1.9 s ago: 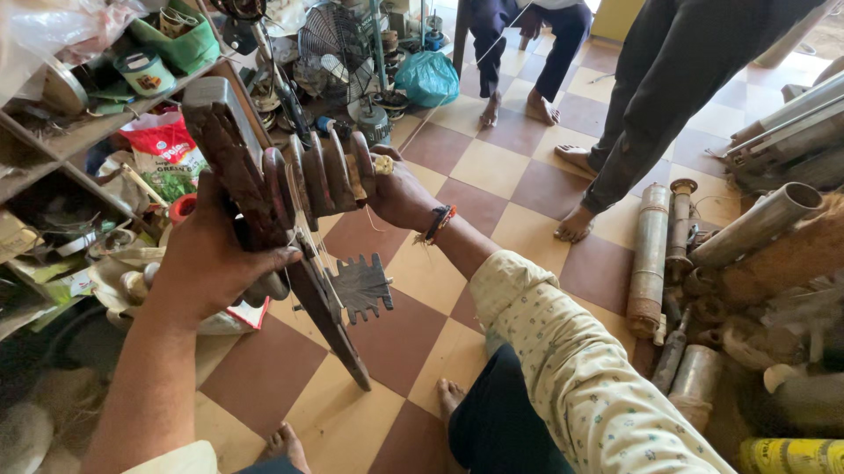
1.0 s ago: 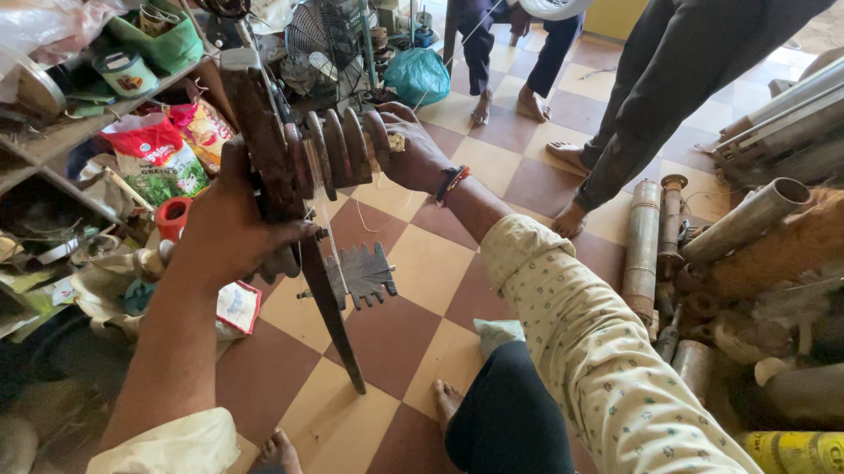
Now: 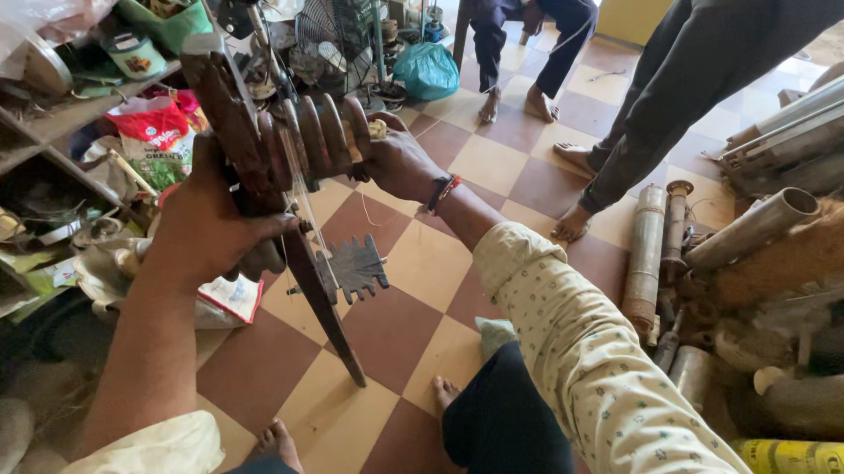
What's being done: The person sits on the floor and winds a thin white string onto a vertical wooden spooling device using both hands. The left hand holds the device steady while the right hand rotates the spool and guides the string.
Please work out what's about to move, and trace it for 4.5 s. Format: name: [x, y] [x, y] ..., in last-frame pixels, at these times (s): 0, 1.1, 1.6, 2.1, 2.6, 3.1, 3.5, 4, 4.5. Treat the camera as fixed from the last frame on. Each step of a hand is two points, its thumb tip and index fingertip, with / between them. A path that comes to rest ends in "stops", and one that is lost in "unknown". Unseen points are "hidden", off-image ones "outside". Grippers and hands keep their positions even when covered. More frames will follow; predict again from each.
wooden coil winding frame: [290, 211] [271, 226] [274, 227] [266, 231] [253, 237] [255, 241] [249, 244] stops
thin white string: [306, 208] [292, 222] [290, 223] [286, 226] [272, 233] [279, 233] [277, 238] [273, 238] [269, 235]
small dark string guide: [359, 171] [350, 182] [355, 185] [352, 186] [339, 189] [343, 188] [340, 194] stops
left hand: [288, 227]/[229, 139] [278, 243]/[215, 156] [277, 246]/[211, 158] [274, 250]/[210, 161] [261, 255]/[198, 173] [260, 259]/[189, 168] [259, 260]/[193, 173] [258, 263]/[188, 171] [255, 257]/[185, 161]
right hand: [361, 167]/[354, 170] [354, 169]/[360, 176] [355, 174]/[354, 174] [351, 177]/[350, 175] [334, 182]/[336, 176] [340, 183]/[344, 179] [331, 187]/[344, 188] stops

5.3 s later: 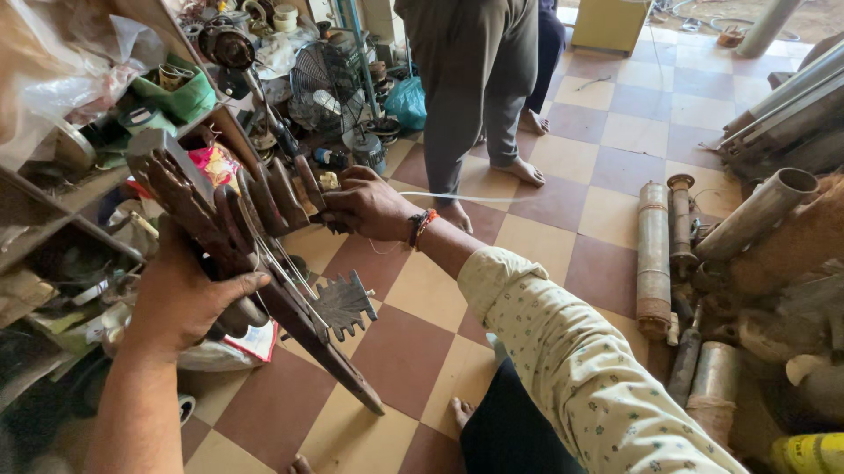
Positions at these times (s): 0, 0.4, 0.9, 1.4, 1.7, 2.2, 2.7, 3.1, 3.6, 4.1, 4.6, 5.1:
wooden coil winding frame: [253, 261] [254, 264] [253, 271] [255, 270] [253, 273] [268, 271] [281, 279] [269, 290] [288, 277] [308, 263] [287, 269] [308, 275]
thin white string: [277, 261] [276, 268] [278, 274] [276, 280] [277, 286] [289, 286] [299, 260] [296, 263] [302, 263] [349, 235] [322, 248] [363, 239]
small dark string guide: [330, 220] [325, 223] [324, 230] [314, 236] [312, 237] [328, 233] [345, 271] [361, 309] [386, 370] [387, 369] [388, 368] hidden
left hand: [263, 280]/[202, 203] [263, 282]/[197, 197] [263, 286]/[192, 197] [265, 286]/[203, 210] [264, 287]/[207, 218] [276, 291]/[208, 221] [268, 290]/[214, 237] [258, 287]/[221, 264] unknown
right hand: [326, 218]/[324, 206] [327, 225]/[326, 218] [322, 232]/[313, 226] [318, 235]/[307, 226] [319, 236]/[309, 227] [332, 236]/[322, 230] [339, 268]/[331, 268] [344, 288]/[324, 298] [385, 366]/[372, 363] [362, 175]/[342, 168] [394, 363]/[380, 361] [359, 266]/[352, 273]

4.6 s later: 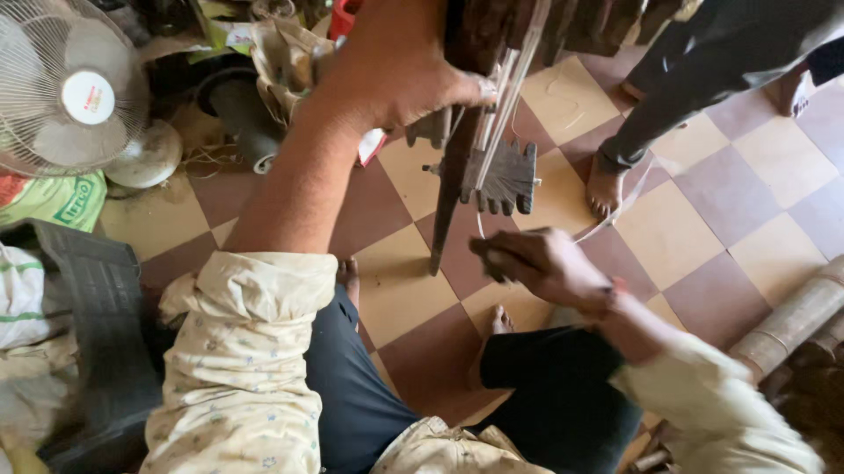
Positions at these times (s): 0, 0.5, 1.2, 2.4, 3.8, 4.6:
wooden coil winding frame: [477, 92] [502, 115] [497, 96] [511, 81] [501, 101] [499, 103]
thin white string: [509, 92] [537, 109] [525, 99] [551, 80] [518, 101] hidden
small dark string guide: [489, 255] hidden hidden [583, 96] hidden hidden
left hand: [495, 99]/[479, 23] [521, 128]/[513, 11] [502, 118]/outside [520, 102]/outside [501, 124]/outside [496, 126]/outside
right hand: [500, 256]/[484, 244] [513, 135]/[499, 138] [514, 84]/[498, 90] [666, 90]/[649, 59] [563, 31]/[550, 19] unknown

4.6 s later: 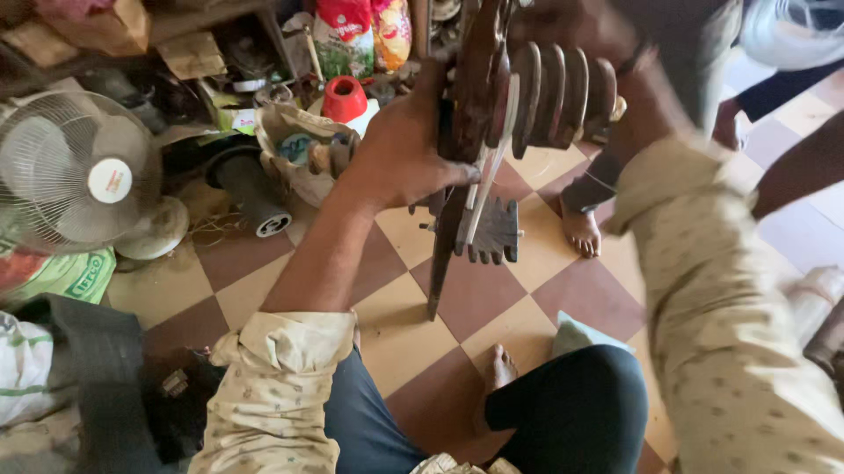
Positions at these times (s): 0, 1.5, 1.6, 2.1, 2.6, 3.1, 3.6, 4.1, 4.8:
wooden coil winding frame: [468, 158] [443, 129] [446, 124] [481, 154] [475, 150] [452, 157] [440, 143] [464, 154] [477, 165]
thin white string: hidden [467, 124] [474, 123] [510, 148] [470, 163] [449, 157] [462, 133] [493, 149] hidden
small dark string guide: hidden [462, 264] [493, 280] [550, 16] [498, 128] [473, 183] [461, 276] hidden hidden
left hand: [468, 175]/[446, 59] [452, 139]/[415, 31] [457, 139]/[418, 27] [490, 167]/[471, 53] [473, 171]/[452, 47] [444, 167]/[427, 58] [445, 148]/[412, 45] [472, 167]/[439, 44] [483, 174]/[453, 49]

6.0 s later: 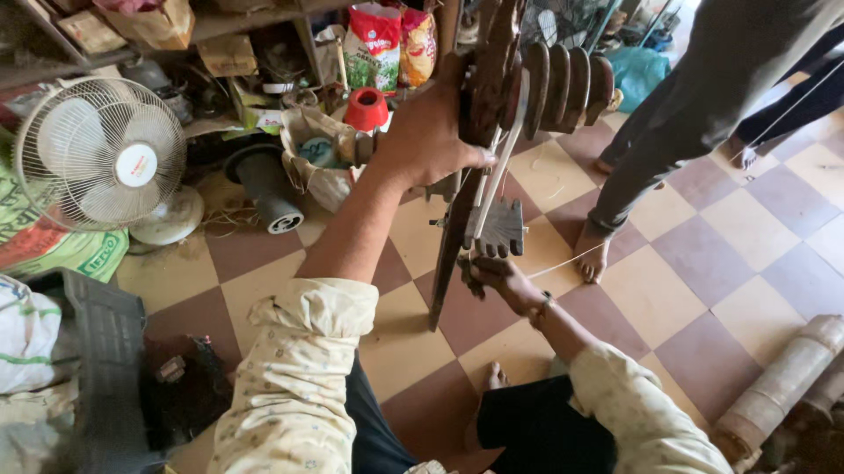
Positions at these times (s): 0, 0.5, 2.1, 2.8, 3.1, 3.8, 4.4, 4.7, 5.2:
wooden coil winding frame: [480, 147] [497, 172] [495, 169] [482, 169] [473, 147] [474, 136] [492, 146] stops
thin white string: [506, 150] [523, 176] [517, 171] [500, 169] [482, 151] [496, 139] [514, 152] [517, 151] [520, 155]
small dark string guide: [472, 275] hidden hidden hidden [475, 255] [497, 269] [503, 215] [502, 215] [508, 218]
left hand: [491, 159]/[469, 55] [503, 184]/[492, 76] [505, 178]/[490, 67] [489, 180]/[479, 62] [476, 164]/[460, 53] [479, 142]/[456, 44] [493, 155]/[477, 49] [495, 156]/[480, 52] [505, 157]/[491, 56]
right hand: [466, 268]/[458, 265] [532, 122]/[524, 122] [599, 32]/[594, 32] [476, 222]/[473, 231] [463, 248]/[463, 256] [505, 277]/[497, 266] [530, 238]/[523, 226] [529, 235]/[525, 226] [537, 239]/[527, 224]

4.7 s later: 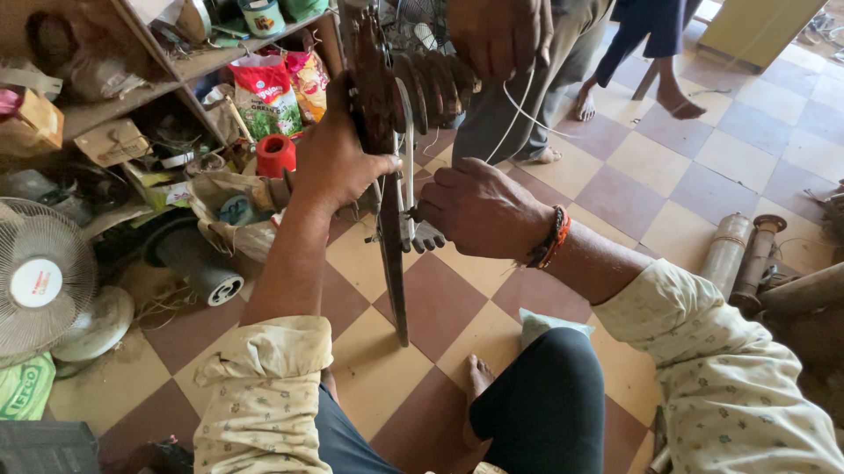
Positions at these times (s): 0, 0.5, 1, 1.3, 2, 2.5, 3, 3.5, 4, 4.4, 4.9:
wooden coil winding frame: [390, 151] [394, 152] [395, 152] [395, 156] [398, 165] [381, 171] [361, 163] [389, 153] [377, 175] [365, 165] [364, 166]
thin white string: [409, 153] [413, 155] [413, 157] [413, 161] [421, 163] [412, 169] [380, 163] [409, 150] [408, 170] [393, 163] [372, 180]
small dark string guide: [415, 213] [422, 214] [427, 202] [432, 200] [428, 35] [426, 175] [414, 258] [442, 135] [421, 178] [411, 192] [404, 198]
left hand: [395, 162]/[347, 74] [404, 161]/[359, 75] [404, 164]/[355, 73] [405, 167]/[357, 76] [412, 174]/[365, 83] [395, 181]/[345, 85] [369, 174]/[314, 83] [401, 166]/[354, 73] [387, 182]/[339, 87] [375, 174]/[330, 78] [367, 177]/[324, 93]
right hand: [445, 224]/[439, 217] [453, 225]/[441, 215] [456, 215]/[449, 205] [459, 215]/[452, 203] [447, 36]/[449, 21] [408, 165]/[403, 165] [399, 241]/[392, 240] [509, 124]/[476, 119] [408, 169]/[402, 171] [398, 191]/[390, 186] [393, 200]/[386, 200]

